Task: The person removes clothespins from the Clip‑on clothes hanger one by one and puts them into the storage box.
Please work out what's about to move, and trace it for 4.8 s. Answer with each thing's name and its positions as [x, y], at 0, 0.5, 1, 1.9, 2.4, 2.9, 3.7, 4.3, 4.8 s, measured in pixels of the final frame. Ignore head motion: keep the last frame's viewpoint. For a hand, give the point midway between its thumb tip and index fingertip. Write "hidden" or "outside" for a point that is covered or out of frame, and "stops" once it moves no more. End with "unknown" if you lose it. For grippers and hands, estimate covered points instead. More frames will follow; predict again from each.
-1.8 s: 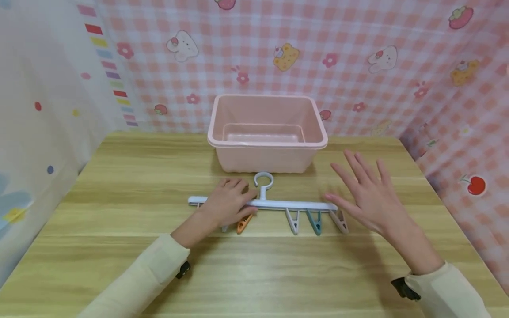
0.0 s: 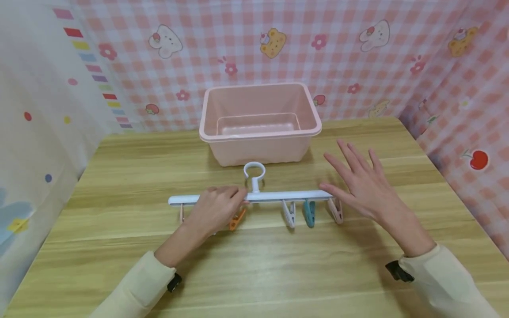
white clip-on clothes hanger: [256, 197] [256, 198] [252, 198] [249, 195] [250, 197] [248, 199] [248, 197] [233, 188] [222, 178]
beige clothespin: [336, 211] [336, 214] [331, 211] [324, 205] [325, 206] [325, 210] [323, 206] [316, 188] [322, 165]
teal clothespin: [309, 213] [309, 214] [301, 210] [299, 205] [299, 206] [300, 208] [299, 206] [290, 193] [289, 177]
white clothespin: [289, 215] [290, 216] [284, 216] [279, 210] [280, 210] [279, 212] [278, 208] [268, 195] [265, 181]
left hand: [244, 197] [244, 193] [241, 194] [243, 194] [242, 199] [239, 202] [238, 199] [224, 193] [215, 185]

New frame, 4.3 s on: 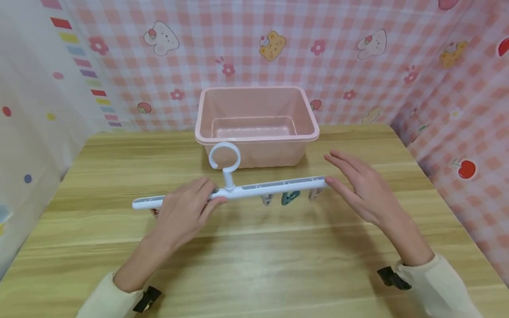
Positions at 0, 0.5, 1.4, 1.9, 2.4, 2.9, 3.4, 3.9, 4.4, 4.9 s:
white clip-on clothes hanger: [231, 193] [220, 182] [216, 181] [215, 181] [213, 183] [214, 180] [214, 180] [212, 182] [212, 183] [214, 186]
beige clothespin: [315, 193] [318, 170] [317, 170] [316, 175] [313, 178] [315, 169] [318, 170] [314, 172] [314, 179] [316, 186]
teal clothespin: [289, 198] [288, 182] [283, 180] [281, 183] [278, 189] [279, 181] [277, 180] [279, 181] [278, 186] [279, 194]
white clothespin: [266, 200] [264, 186] [259, 184] [258, 186] [254, 190] [255, 186] [254, 185] [255, 186] [254, 189] [251, 197]
left hand: [221, 197] [212, 190] [211, 187] [210, 187] [207, 188] [209, 187] [209, 186] [207, 187] stops
right hand: [322, 167] [310, 172] [308, 176] [309, 181] [310, 185] [304, 176] [309, 173] [309, 180] [310, 186] [315, 188]

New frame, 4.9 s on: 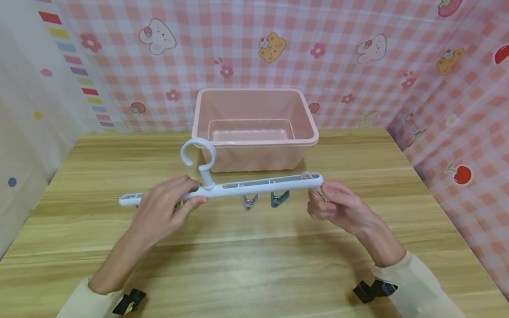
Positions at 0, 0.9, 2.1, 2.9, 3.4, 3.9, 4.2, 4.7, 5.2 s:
beige clothespin: [319, 193] [327, 170] [265, 112] [246, 135] stops
teal clothespin: [278, 200] [272, 185] [271, 197] [273, 197] [273, 196] [275, 194] [275, 195] [279, 197] [283, 195]
white clothespin: [250, 202] [241, 192] [240, 201] [242, 201] [243, 200] [242, 199] [243, 200] [247, 203] [247, 203]
right hand: [316, 194] [316, 177] [260, 119] [264, 111] [282, 123] [292, 167] [293, 178] [278, 191] [276, 195]

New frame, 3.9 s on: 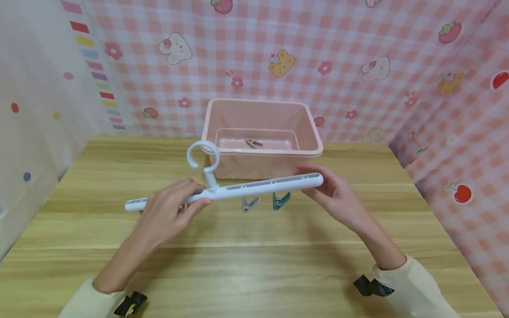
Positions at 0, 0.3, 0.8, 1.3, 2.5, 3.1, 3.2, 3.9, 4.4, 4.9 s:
teal clothespin: [280, 201] [280, 202] [283, 204] [288, 202] [294, 184] [289, 196] [289, 197] [293, 186] [292, 185] [287, 199]
right hand: [297, 176] [298, 187] [283, 198] [281, 202] [285, 189] [286, 199] [286, 200] [286, 188] [281, 189] [285, 200]

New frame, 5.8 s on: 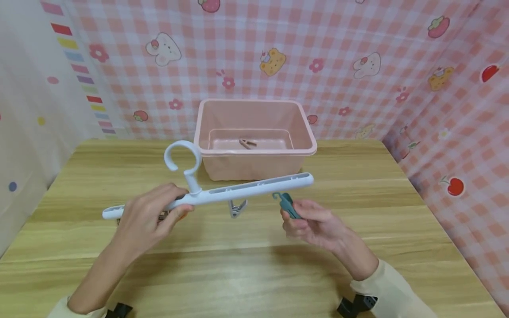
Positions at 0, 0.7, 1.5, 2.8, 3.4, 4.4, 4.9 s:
white clip-on clothes hanger: [198, 198] [180, 191] [185, 203] [190, 206] [195, 201] [223, 190] [241, 188]
teal clothespin: [288, 205] [299, 173] [272, 127] hidden hidden hidden hidden
white clothespin: [236, 209] [216, 199] [218, 214] [222, 217] [230, 212] [258, 202] [277, 200]
left hand: [195, 202] [176, 201] [181, 208] [185, 210] [190, 207] [215, 197] [230, 195]
right hand: [288, 210] [290, 179] [270, 133] [261, 122] [291, 150] [291, 188] [284, 192]

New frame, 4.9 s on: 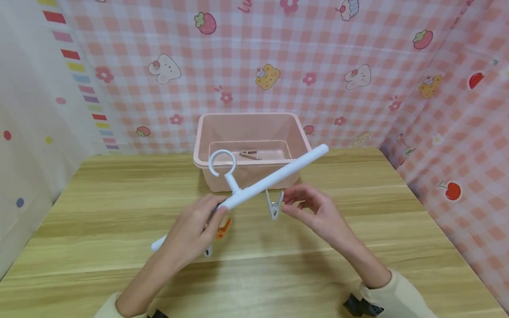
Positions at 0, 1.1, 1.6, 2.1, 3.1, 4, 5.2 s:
white clip-on clothes hanger: [239, 196] [242, 200] [240, 202] [237, 205] [224, 207] [202, 196] [176, 210]
white clothespin: [274, 207] [282, 202] [281, 198] [281, 198] [272, 208] [282, 184] [269, 133]
left hand: [228, 203] [233, 209] [232, 211] [228, 213] [214, 213] [194, 205] [170, 218]
right hand: [281, 199] [276, 202] [274, 202] [275, 201] [272, 210] [276, 188] [266, 137]

